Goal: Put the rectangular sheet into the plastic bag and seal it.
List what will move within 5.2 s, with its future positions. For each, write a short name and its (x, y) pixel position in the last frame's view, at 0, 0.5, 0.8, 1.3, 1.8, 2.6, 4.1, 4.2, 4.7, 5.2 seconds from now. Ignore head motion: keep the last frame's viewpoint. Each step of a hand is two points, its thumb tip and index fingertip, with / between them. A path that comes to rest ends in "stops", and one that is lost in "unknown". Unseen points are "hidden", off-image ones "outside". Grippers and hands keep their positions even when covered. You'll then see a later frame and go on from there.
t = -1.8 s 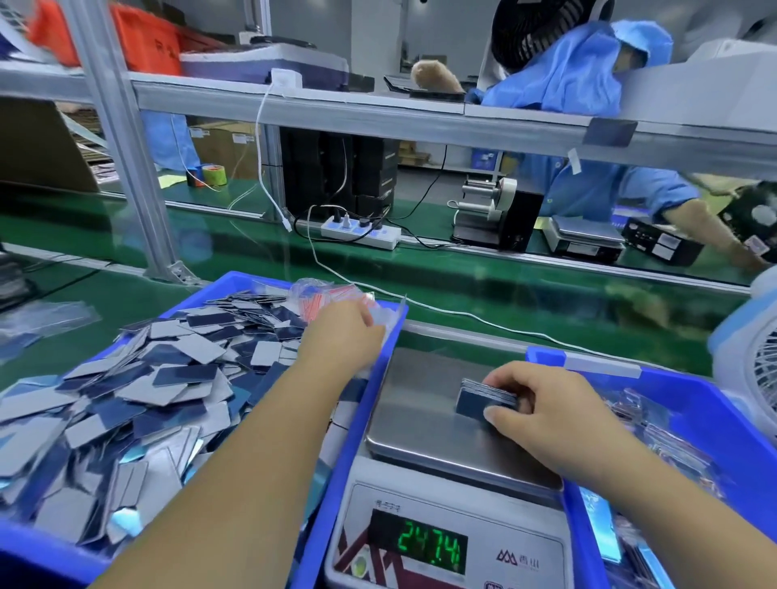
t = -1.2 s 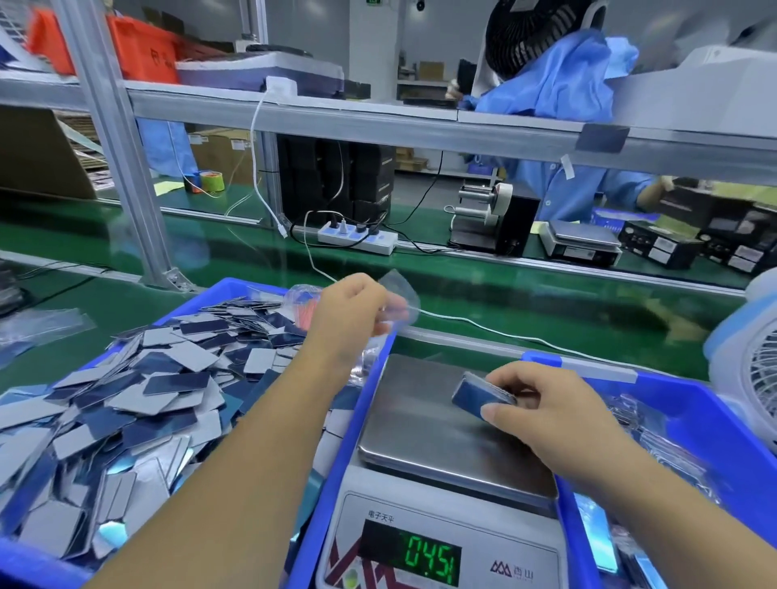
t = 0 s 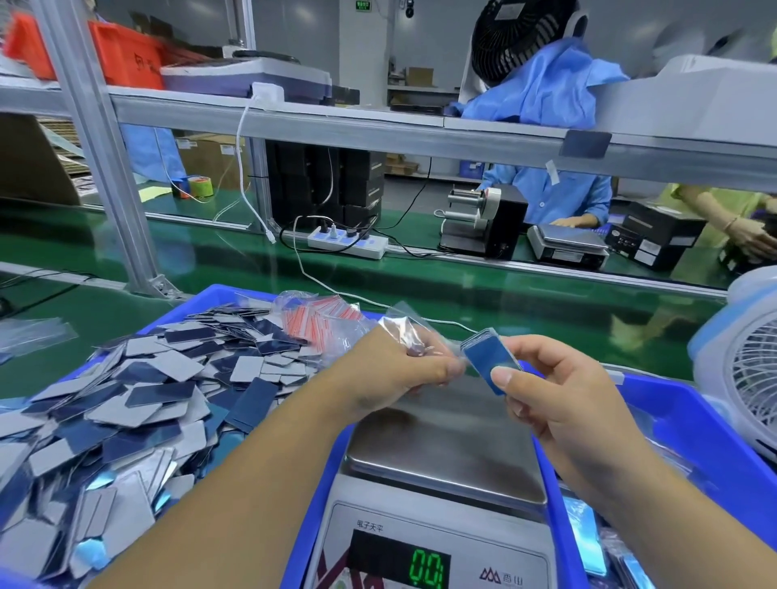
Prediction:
stack of blue rectangular sheets: (490, 359) (482, 381) (484, 374) (486, 366) (490, 364) (480, 373) (447, 359) (460, 363) (493, 418) (480, 408)
small clear zip bag: (419, 338) (419, 330) (415, 331) (424, 333) (435, 343) (437, 334) (452, 350) (463, 353) (493, 409) (480, 401)
left hand: (466, 365)/(450, 377) (451, 354)/(459, 347) (452, 345)/(432, 361) (458, 321)/(438, 358) (474, 358)/(480, 363) (490, 371)/(505, 371) (500, 378)/(498, 382) (511, 395)/(519, 375) (486, 389)/(495, 368) (470, 370)/(470, 367)
right hand: (488, 377)/(485, 353) (479, 394)/(481, 381) (482, 388)/(487, 370) (484, 384)/(486, 361) (481, 375)/(486, 361) (477, 387)/(488, 370) (488, 364)/(474, 358) (497, 357)/(487, 358) (482, 386)/(483, 365) (494, 379)/(493, 368)

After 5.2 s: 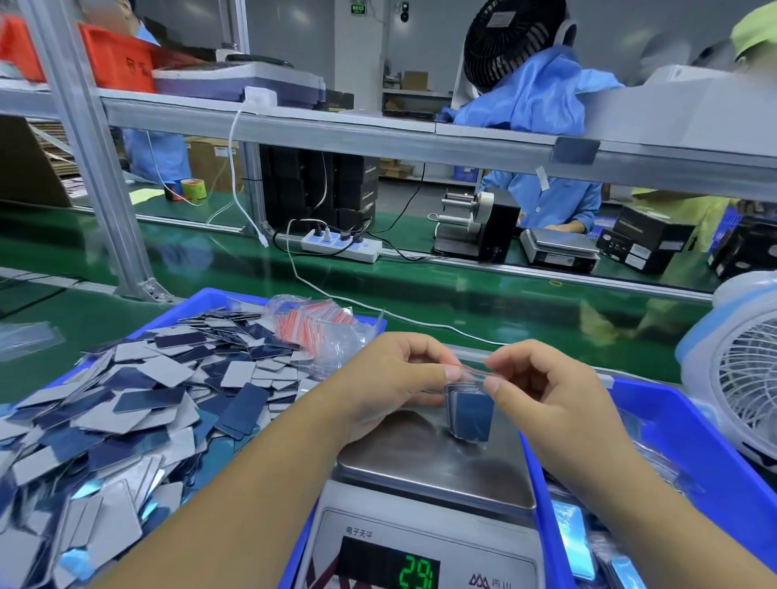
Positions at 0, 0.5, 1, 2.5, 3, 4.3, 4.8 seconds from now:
stack of blue rectangular sheets: (470, 413) (468, 411) (463, 417) (457, 426) (461, 434) (514, 402) hidden
small clear zip bag: (470, 406) (468, 405) (463, 411) (458, 419) (461, 430) (511, 401) hidden
left hand: (460, 375)/(460, 372) (465, 380)/(452, 372) (472, 385)/(462, 378) (457, 392)/(453, 391) (379, 323)/(383, 336) (389, 347)/(400, 354) (383, 337)/(395, 346)
right hand: (483, 384)/(483, 374) (487, 384)/(499, 365) (481, 391)/(500, 381) (475, 409)/(476, 395) (491, 391)/(489, 402) (509, 407)/(530, 402) (546, 393)/(565, 401)

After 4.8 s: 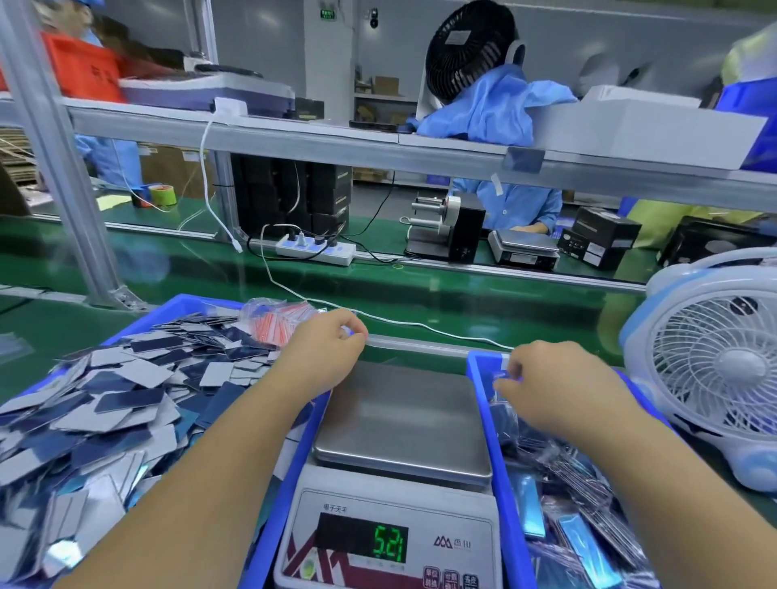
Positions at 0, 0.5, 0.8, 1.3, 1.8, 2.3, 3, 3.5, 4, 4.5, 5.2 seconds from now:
bunch of blue and grey rectangular sheets: hidden hidden hidden hidden hidden hidden (237, 356) (216, 345) (208, 319) (270, 343) (398, 401)
left hand: (354, 333)/(366, 340) (271, 394)/(286, 384) (273, 428)/(269, 413) (259, 436)/(241, 362) (239, 431)/(230, 399) (232, 397)/(241, 365) (214, 345)/(233, 344) (215, 317)/(214, 317) (187, 300)/(192, 283) (259, 310)/(255, 294) (387, 349)/(400, 340)
right hand: (500, 376)/(517, 383) (421, 400)/(423, 410) (428, 409)/(428, 426) (420, 419)/(419, 438) (418, 422)/(414, 437) (421, 418)/(419, 434) (418, 418)/(418, 435) (421, 415)/(421, 432) (422, 412)/(419, 431) (425, 409)/(423, 428) (411, 397)/(410, 383)

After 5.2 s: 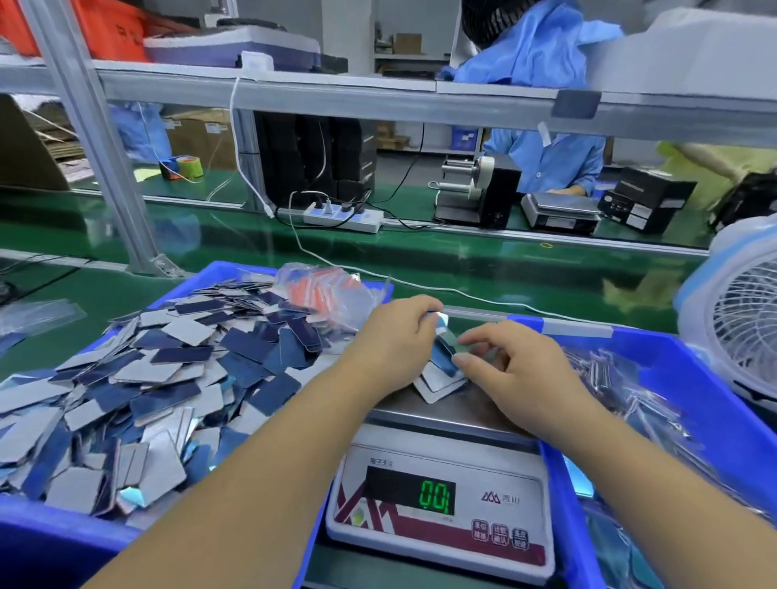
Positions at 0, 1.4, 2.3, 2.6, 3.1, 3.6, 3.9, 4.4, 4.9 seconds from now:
bunch of blue and grey rectangular sheets: (441, 362) (433, 369) (433, 369) (438, 373) (443, 368) (426, 369) (423, 370) (418, 365) (436, 370)
left hand: (428, 310)/(440, 302) (366, 309)/(387, 305) (403, 324)/(418, 304) (436, 360)/(427, 348) (437, 357)/(435, 344) (414, 369)/(400, 346) (406, 371)/(391, 343) (371, 339)/(388, 330) (426, 357)/(427, 348)
right hand: (455, 358)/(453, 345) (481, 348)/(476, 361) (461, 349)/(473, 355) (450, 359)/(475, 366) (453, 352)/(466, 341) (432, 382)/(442, 351) (427, 382)/(447, 359) (428, 380)/(449, 365) (443, 381)/(454, 361)

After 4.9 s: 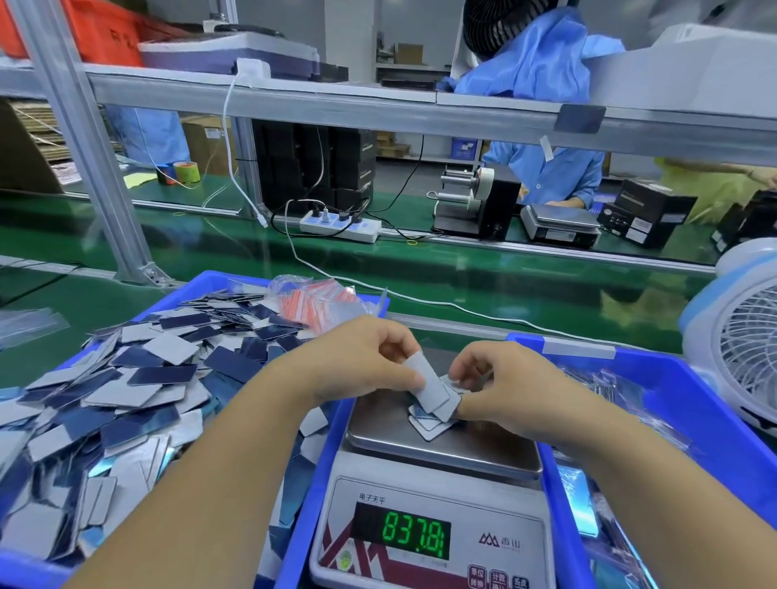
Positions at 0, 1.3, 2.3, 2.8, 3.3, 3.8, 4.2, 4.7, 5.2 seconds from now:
bunch of blue and grey rectangular sheets: (432, 397) (448, 401) (460, 365) (447, 367) (448, 363) (453, 372) stops
left hand: (422, 382)/(423, 372) (443, 427)/(435, 381) (428, 356)/(464, 341) (416, 321)/(434, 325) (428, 324)/(433, 350) (437, 391)/(451, 367) (440, 373)/(458, 344) (446, 371)/(452, 362) (440, 374)/(446, 332)
right hand: (440, 409)/(451, 386) (450, 424)/(455, 395) (457, 382)/(460, 368) (457, 380)/(464, 374) (448, 372)/(444, 329) (444, 381)/(441, 357) (444, 383)/(442, 351) (480, 344)/(472, 352) (481, 346)/(476, 353)

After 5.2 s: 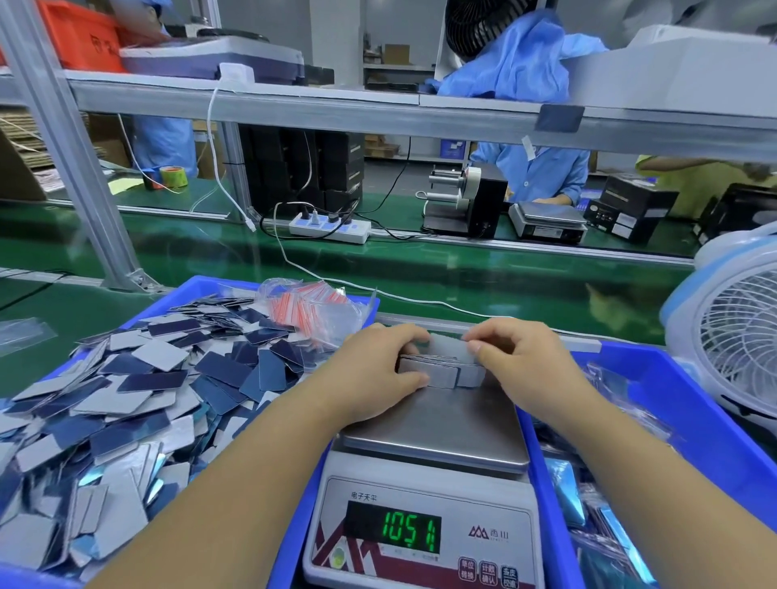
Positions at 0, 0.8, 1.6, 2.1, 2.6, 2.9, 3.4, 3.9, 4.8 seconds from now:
bunch of blue and grey rectangular sheets: (442, 368) (448, 367) (451, 372) (449, 375) (446, 377) (449, 373) (448, 358) (446, 335) (440, 367)
left hand: (429, 372)/(434, 330) (420, 381)/(474, 312) (407, 385)/(386, 379) (442, 399)/(414, 378) (455, 391)/(440, 353) (435, 332)/(439, 342) (426, 304)/(432, 322) (461, 318)/(452, 302) (464, 358)/(483, 334)
right hand: (468, 343)/(463, 350) (437, 376)/(417, 351) (449, 377)/(439, 360) (441, 391)/(441, 373) (455, 404)/(427, 379) (448, 391)/(429, 367) (438, 372)/(435, 363) (440, 349)/(457, 343) (444, 399)/(412, 326)

